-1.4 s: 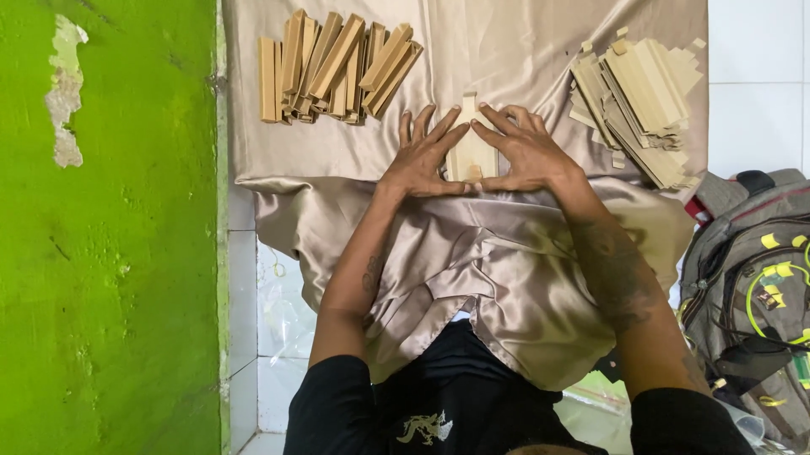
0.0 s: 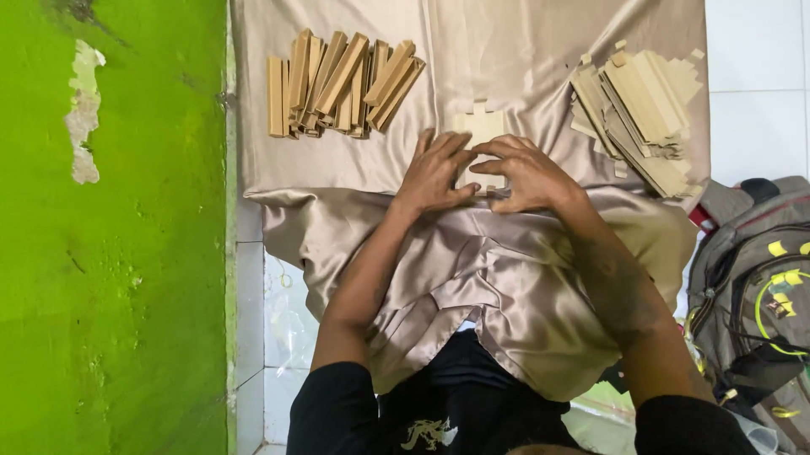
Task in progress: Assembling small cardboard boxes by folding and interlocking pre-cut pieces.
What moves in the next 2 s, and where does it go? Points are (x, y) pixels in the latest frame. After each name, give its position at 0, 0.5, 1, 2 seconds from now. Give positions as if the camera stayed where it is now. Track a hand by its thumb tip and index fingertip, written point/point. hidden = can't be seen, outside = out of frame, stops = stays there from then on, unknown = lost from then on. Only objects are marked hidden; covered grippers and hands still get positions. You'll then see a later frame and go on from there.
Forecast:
left hand: (474, 191)/(477, 156) (469, 192)/(476, 147) (474, 187)/(473, 135) (469, 155)/(472, 122)
right hand: (493, 207)/(474, 174) (480, 183)/(480, 176) (479, 179)/(487, 174) (494, 108)/(493, 105)

